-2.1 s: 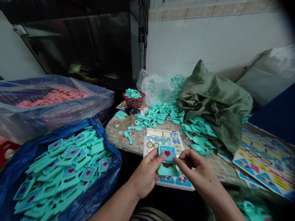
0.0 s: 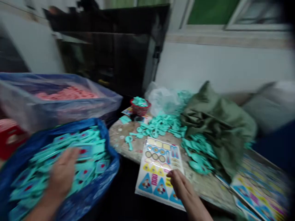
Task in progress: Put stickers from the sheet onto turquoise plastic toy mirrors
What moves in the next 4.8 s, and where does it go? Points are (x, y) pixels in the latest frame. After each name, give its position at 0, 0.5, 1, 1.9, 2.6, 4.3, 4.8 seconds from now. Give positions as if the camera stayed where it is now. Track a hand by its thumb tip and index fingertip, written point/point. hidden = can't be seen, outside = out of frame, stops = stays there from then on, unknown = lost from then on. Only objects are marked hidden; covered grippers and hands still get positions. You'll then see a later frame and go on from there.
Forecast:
turquoise toy mirror: hidden hidden (191, 135) (133, 188) (134, 191) stops
colorful sticker sheet: (160, 172) (160, 172) (160, 172) (163, 170) (165, 168) hidden (245, 186)
right hand: (176, 175)/(171, 178) (192, 148)/(191, 150) (193, 132)/(195, 140) (180, 190)/(187, 199) (185, 192)/(185, 198) unknown

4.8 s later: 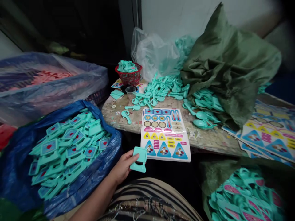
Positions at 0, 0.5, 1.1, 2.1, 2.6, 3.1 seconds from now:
turquoise toy mirror: (139, 158) (133, 153) (141, 126) (142, 123) (145, 126) (146, 134)
blue heart sticker: (148, 112) (148, 112) (148, 112) (154, 107) (151, 124) (151, 128)
left hand: (141, 153)/(144, 152) (133, 151)/(136, 148) (143, 124)/(146, 121) (146, 120)/(147, 120) (137, 116)/(150, 116) (136, 121)/(154, 121)

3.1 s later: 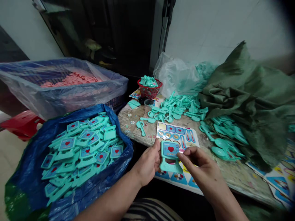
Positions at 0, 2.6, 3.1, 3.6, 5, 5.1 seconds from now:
turquoise toy mirror: (171, 156) hidden hidden (78, 149) stops
turquoise toy mirror: hidden hidden hidden (172, 156) (164, 138) (163, 138)
right hand: (179, 155)/(183, 156) (223, 139)/(221, 145) (233, 134)/(236, 137) (173, 164)/(171, 160) (177, 134)/(177, 135) (177, 133)/(177, 135)

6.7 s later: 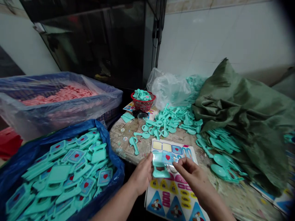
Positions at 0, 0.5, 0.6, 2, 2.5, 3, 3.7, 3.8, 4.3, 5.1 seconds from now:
turquoise toy mirror: (160, 165) (163, 180) (163, 182) (158, 190) hidden hidden hidden hidden hidden hidden
turquoise toy mirror: hidden hidden hidden hidden hidden (220, 141) (178, 179) (175, 178) (159, 165) (168, 161)
blue heart sticker: (168, 158) (163, 174) (163, 175) (159, 186) hidden hidden hidden hidden hidden hidden
left hand: (155, 153)/(162, 155) (154, 161)/(166, 163) (154, 162)/(168, 165) (156, 182)/(161, 174) unknown
right hand: (174, 162)/(178, 169) (171, 177)/(178, 182) (172, 178)/(178, 183) (169, 184)/(171, 182) (223, 151)/(223, 157) (218, 138)/(222, 143) (189, 176)/(186, 181) (187, 179)/(184, 184) (186, 153)/(182, 154) (183, 152)/(187, 156)

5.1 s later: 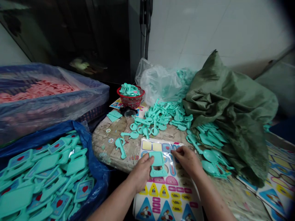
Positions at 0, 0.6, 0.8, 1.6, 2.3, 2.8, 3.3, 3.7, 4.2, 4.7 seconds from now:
turquoise toy mirror: (157, 164) (158, 166) (159, 172) (161, 193) (158, 194) (154, 212) hidden hidden hidden hidden
colorful sticker sheet: (167, 180) (167, 180) (167, 180) (167, 180) (167, 180) (167, 180) (167, 180) (164, 180) (166, 174) (165, 184)
blue heart sticker: (167, 148) (175, 149) (170, 164) (161, 182) (159, 183) (156, 197) hidden hidden hidden hidden
turquoise toy with half-round head and handle: (121, 146) (121, 146) (121, 146) (121, 146) (121, 146) (121, 146) (121, 146) (123, 148) (121, 144) (152, 177)
left hand: (157, 156)/(157, 155) (157, 158)/(157, 157) (155, 159)/(160, 160) (146, 171)/(167, 174) (159, 189)/(166, 181) (150, 202)/(157, 197) (16, 167)/outside (119, 151)/(121, 139) (124, 143)/(121, 132) (148, 172)/(150, 166)
right hand: (173, 151)/(177, 155) (182, 155)/(187, 161) (178, 170)/(183, 175) (171, 191)/(177, 192) (169, 194)/(173, 192) (163, 197)/(166, 188) (178, 180)/(178, 181) (169, 187)/(162, 178) (170, 178)/(166, 168) (152, 207)/(149, 196)

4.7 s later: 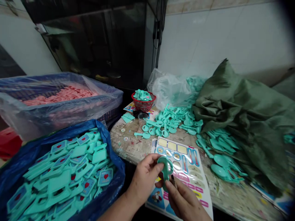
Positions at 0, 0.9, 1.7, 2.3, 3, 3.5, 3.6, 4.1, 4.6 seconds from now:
turquoise toy with half-round head and handle: (165, 170) (156, 175) (152, 174) (151, 171) (152, 172) (152, 171) (152, 173) (161, 188) (162, 190)
pink half-round sticker: hidden hidden hidden hidden (163, 167) (170, 163) (169, 165) (165, 173) (165, 176)
left hand: (163, 162)/(164, 158) (152, 168)/(158, 164) (151, 163)/(155, 162) (153, 162)/(156, 161) (154, 162)/(155, 161) (153, 162)/(155, 161) (153, 162)/(156, 160) (157, 169)/(163, 164) (157, 174)/(162, 165)
right hand: (166, 192)/(163, 185) (163, 192)/(161, 185) (168, 165)/(167, 167) (163, 163)/(164, 166) (163, 162)/(165, 165) (169, 161)/(175, 167) (172, 162)/(177, 169) (167, 174)/(173, 180) (168, 177)/(174, 183)

